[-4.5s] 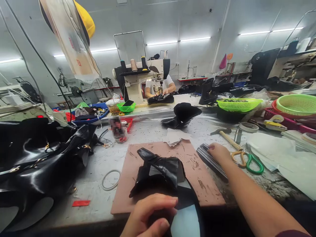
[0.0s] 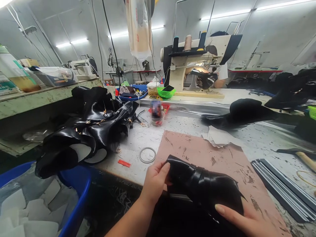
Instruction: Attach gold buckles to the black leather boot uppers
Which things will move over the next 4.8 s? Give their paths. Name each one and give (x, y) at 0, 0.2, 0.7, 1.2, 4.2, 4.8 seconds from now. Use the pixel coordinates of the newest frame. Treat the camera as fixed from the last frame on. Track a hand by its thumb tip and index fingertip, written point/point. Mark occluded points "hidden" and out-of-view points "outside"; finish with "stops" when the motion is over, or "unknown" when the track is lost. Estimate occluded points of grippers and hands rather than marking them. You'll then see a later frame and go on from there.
black leather boot upper with strap and gold buckle: (205, 188) (207, 188) (207, 182) (209, 182) (236, 151) (236, 151)
left hand: (171, 164)/(175, 166) (175, 159)/(176, 163) (184, 161)/(181, 161) (200, 171)/(195, 170) unknown

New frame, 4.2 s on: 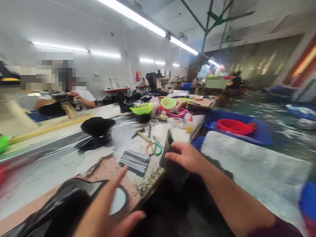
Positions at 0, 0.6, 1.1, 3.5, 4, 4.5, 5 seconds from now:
black leather boot upper with strap and gold buckle: (62, 207) (62, 207) (62, 207) hidden outside outside hidden
black fabric boot lining: (178, 166) (144, 206) (134, 207) (132, 199) outside outside hidden
left hand: (138, 196)/(126, 167) (123, 173)/(124, 162) (134, 171)/(131, 158) unknown
right hand: (166, 154)/(172, 157) (165, 191)/(156, 179) (127, 167)/(141, 155) (90, 225)/(92, 216) outside/(55, 236) outside unknown

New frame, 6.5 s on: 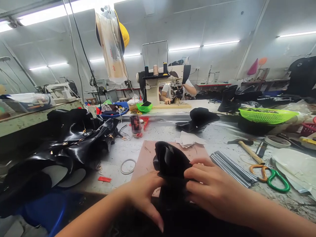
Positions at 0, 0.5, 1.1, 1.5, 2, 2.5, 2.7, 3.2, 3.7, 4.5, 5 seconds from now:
black leather boot upper with strap and gold buckle: (172, 171) (174, 171) (176, 163) (184, 156) (189, 153) (190, 153) (190, 153) (188, 156) (192, 164) (199, 177) (203, 184)
black fabric boot lining: (173, 184) (176, 184) (175, 174) (185, 170) (188, 163) (189, 163) (189, 163) (188, 167) (190, 169) (195, 176) (196, 178)
left hand: (170, 223)/(180, 194) (178, 197)/(183, 194) (168, 177)/(166, 160) (180, 163)/(172, 162) (184, 155)/(182, 154) (186, 155)/(185, 155) (186, 155)/(183, 154) (180, 161)/(182, 159) (180, 167)/(183, 168) (181, 171)/(193, 177) (180, 180)/(184, 186)
right hand: (187, 190)/(194, 197) (190, 195)/(196, 205) (185, 185)/(196, 194) (197, 173)/(199, 179) (199, 156)/(205, 162) (199, 153)/(206, 161) (198, 155)/(205, 161) (199, 157)/(204, 162) (195, 162)/(202, 163) (203, 170)/(210, 177) (206, 176)/(219, 177)

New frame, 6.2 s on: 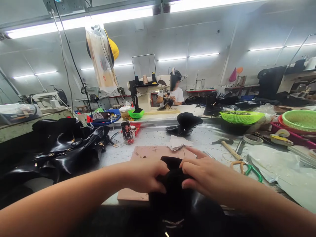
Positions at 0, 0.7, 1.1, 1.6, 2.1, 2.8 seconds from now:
black leather boot upper with strap and gold buckle: (182, 205) (176, 197) (182, 192) (181, 193) (178, 191) (178, 182)
black fabric boot lining: (174, 182) (174, 175) (176, 172) (178, 169) (174, 169) (171, 157)
left hand: (162, 193)/(168, 194) (166, 178)/(165, 176) (177, 167)/(185, 168) (171, 172)/(181, 171) (169, 176)/(181, 172) (181, 186)/(183, 190)
right hand: (180, 181)/(190, 183) (190, 171)/(204, 174) (183, 168)/(190, 168) (184, 163)/(193, 169) (180, 170)/(188, 175) (188, 177)/(187, 184)

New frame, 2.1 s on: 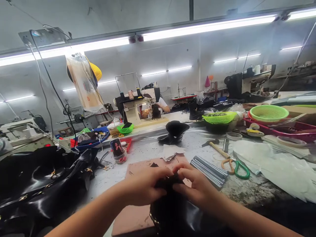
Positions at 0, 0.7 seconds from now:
black leather boot upper with strap and gold buckle: (175, 211) (174, 200)
black fabric boot lining: (169, 186) (164, 174)
left hand: (165, 195)/(176, 188) (178, 204)/(181, 208)
right hand: (175, 186)/(183, 190) (182, 192)/(183, 200)

